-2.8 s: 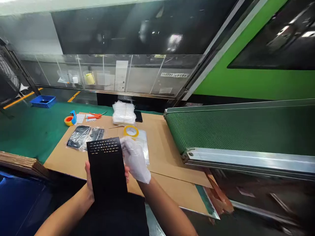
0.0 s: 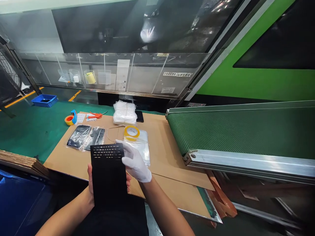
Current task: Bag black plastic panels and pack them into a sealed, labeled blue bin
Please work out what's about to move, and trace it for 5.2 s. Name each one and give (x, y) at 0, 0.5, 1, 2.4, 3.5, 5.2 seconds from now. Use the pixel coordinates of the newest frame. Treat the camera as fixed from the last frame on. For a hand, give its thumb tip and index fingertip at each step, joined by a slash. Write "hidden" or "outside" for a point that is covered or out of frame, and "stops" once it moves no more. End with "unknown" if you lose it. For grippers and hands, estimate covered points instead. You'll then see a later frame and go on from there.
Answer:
black perforated plastic panel: (109, 177) (113, 161) hidden (143, 178) (145, 171) (144, 148)
left hand: (90, 162)/(124, 168) (95, 155)/(124, 154) (137, 159)/(139, 150) (134, 150)/(133, 153) (135, 145)/(134, 148) (130, 142)/(135, 140)
right hand: (123, 157)/(114, 142) (136, 149)/(127, 150) unknown

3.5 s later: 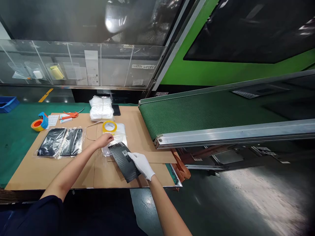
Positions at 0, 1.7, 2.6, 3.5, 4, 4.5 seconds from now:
black perforated plastic panel: (124, 161) (120, 141) (114, 130) (94, 155) (88, 159) (75, 155)
clear plastic bag: (115, 140) (114, 146) (112, 149) (94, 157) (88, 160) (73, 157)
left hand: (114, 139)/(113, 141) (108, 137)/(113, 134) (103, 144)/(105, 132) (85, 135)/(93, 136) (79, 137)/(81, 143) (58, 146)/(63, 147)
right hand: (127, 152)/(130, 161) (130, 146)/(126, 147) (116, 137)/(116, 134) (109, 138)/(109, 138) (103, 143)/(100, 143) (81, 153)/(81, 155)

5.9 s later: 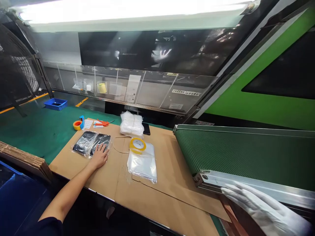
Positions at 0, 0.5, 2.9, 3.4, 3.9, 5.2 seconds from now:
black perforated plastic panel: outside outside hidden hidden hidden (121, 152)
left hand: (107, 155)/(108, 150) (114, 163)/(117, 158) (142, 185)/(141, 169) (140, 182)/(141, 170) (156, 183)/(164, 164) (107, 139)/(128, 140)

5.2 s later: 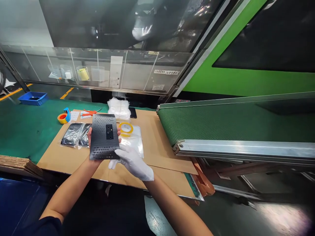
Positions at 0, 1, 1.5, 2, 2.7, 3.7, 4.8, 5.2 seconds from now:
black perforated plastic panel: (104, 136) (106, 137) (107, 139) (116, 142) hidden (142, 172) (143, 179) (140, 167)
left hand: (92, 126)/(114, 125) (91, 130)/(114, 127) (93, 131)/(116, 129) (104, 133)/(124, 132) (127, 149)/(129, 146) (129, 144)/(128, 147) (127, 147)/(127, 149) (130, 143)/(129, 145)
right hand: (114, 150)/(110, 154) (117, 147)/(115, 162) (116, 149)/(116, 160) (122, 140)/(117, 139) unknown

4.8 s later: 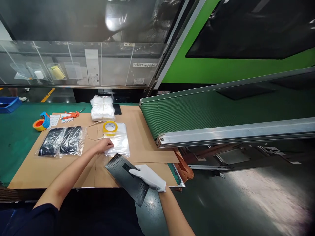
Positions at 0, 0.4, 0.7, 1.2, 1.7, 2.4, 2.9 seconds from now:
black perforated plastic panel: (128, 178) (125, 166) (127, 161) (124, 156) (125, 142) (123, 113) (113, 123)
clear plastic bag: (117, 140) (117, 139) (115, 140) (117, 139) (117, 144) (114, 145) (111, 147)
left hand: (113, 146)/(112, 149) (114, 143)/(114, 144) (111, 139)/(114, 140) (107, 146)/(114, 141) (111, 137)/(114, 135) (110, 126)/(112, 130) (101, 127)/(106, 128)
right hand: (129, 171)/(135, 178) (126, 160)/(131, 168) (130, 154)/(129, 161) (126, 150)/(124, 155) (138, 146)/(134, 151) (129, 133)/(135, 119) (116, 137)/(117, 130)

